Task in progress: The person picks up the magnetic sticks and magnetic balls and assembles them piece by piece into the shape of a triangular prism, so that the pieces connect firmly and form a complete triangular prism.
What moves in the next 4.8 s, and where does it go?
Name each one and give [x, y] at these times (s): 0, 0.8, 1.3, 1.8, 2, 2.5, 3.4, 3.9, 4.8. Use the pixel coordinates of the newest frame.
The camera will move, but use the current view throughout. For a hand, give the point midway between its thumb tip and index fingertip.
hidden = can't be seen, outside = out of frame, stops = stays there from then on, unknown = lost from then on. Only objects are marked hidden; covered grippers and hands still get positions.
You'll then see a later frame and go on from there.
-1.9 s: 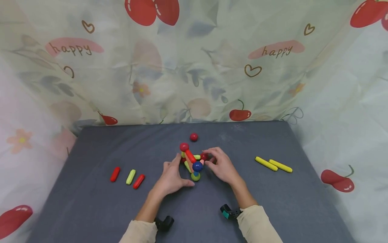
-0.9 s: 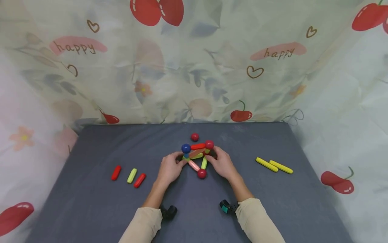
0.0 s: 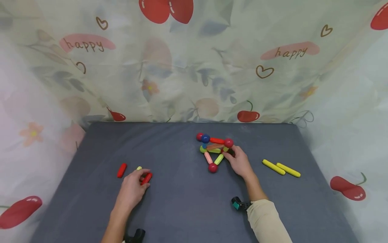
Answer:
magnetic stick and ball structure: [215, 151] [217, 150] [217, 149] [217, 150] [217, 150] [217, 150] [217, 150] [217, 150] [208, 146]
short red magnetic stick: [147, 179] [202, 159] [209, 160] [209, 161] stops
red magnetic ball: [199, 136] [199, 136] [199, 136] [199, 136] [199, 136] [199, 135] [209, 150] [209, 154] [211, 155]
left hand: [152, 175] [206, 156] [211, 158] [197, 138] [199, 133] [201, 133] [209, 149] [205, 146] [198, 148]
right hand: [223, 150] [225, 154] [225, 154] [225, 154] [225, 153] [226, 154] [225, 153] [226, 153] [209, 160]

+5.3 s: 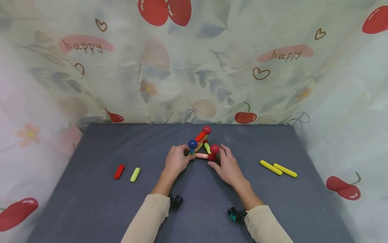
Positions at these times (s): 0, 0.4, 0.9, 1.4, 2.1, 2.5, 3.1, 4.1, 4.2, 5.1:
long yellow magnetic stick: [271, 167] [271, 167] [271, 167] [245, 157] [207, 136] [203, 146] [202, 148] [203, 151] stops
left hand: [193, 152] [193, 153] [193, 152] [193, 152] [193, 152] [193, 153] [193, 153] [192, 152] [190, 152] [141, 171]
right hand: [213, 154] [231, 158] [258, 161] [239, 155] [206, 134] [202, 146] [199, 147] [209, 154] stops

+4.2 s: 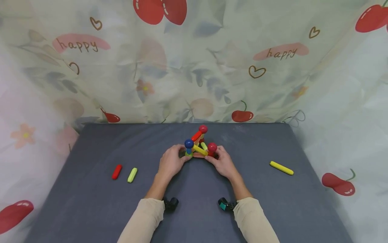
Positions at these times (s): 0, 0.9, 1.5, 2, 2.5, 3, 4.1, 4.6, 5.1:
short red magnetic stick: [211, 153] [211, 153] [211, 153] [211, 153] [211, 153] [210, 154] [185, 154] stops
red magnetic ball: [212, 147] [212, 147] [212, 147] [212, 147] [212, 147] [211, 148] [184, 148] stops
long yellow magnetic stick: [199, 150] [201, 151] [201, 151] [201, 151] [201, 151] [200, 152] [190, 148] stops
short light green magnetic stick: [132, 175] [133, 174] [177, 142] [200, 141] [202, 145] [199, 146] [188, 138] stops
long yellow magnetic stick: [281, 168] [281, 168] [281, 168] [281, 168] [281, 168] [281, 168] [281, 168] [274, 166] [231, 137]
left hand: [187, 151] [138, 171] [180, 143] [202, 141] [203, 144] [189, 157] stops
right hand: [206, 154] [206, 153] [207, 154] [206, 153] [206, 152] [206, 155] [260, 160] [268, 163] [228, 140]

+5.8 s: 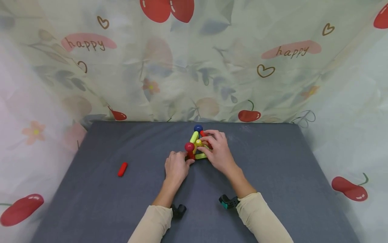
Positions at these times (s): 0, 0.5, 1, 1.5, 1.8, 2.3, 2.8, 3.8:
long yellow magnetic stick: [200, 144] [202, 149] [204, 150] stops
short red magnetic stick: [122, 169] [122, 169] [122, 169] [122, 169] [122, 169] [124, 167] [125, 165] [204, 142]
left hand: [192, 156] [192, 156] [193, 156] [193, 155] [183, 153] [130, 157] [129, 161] [204, 143]
right hand: [199, 144] [199, 149] [203, 145] [209, 154] stops

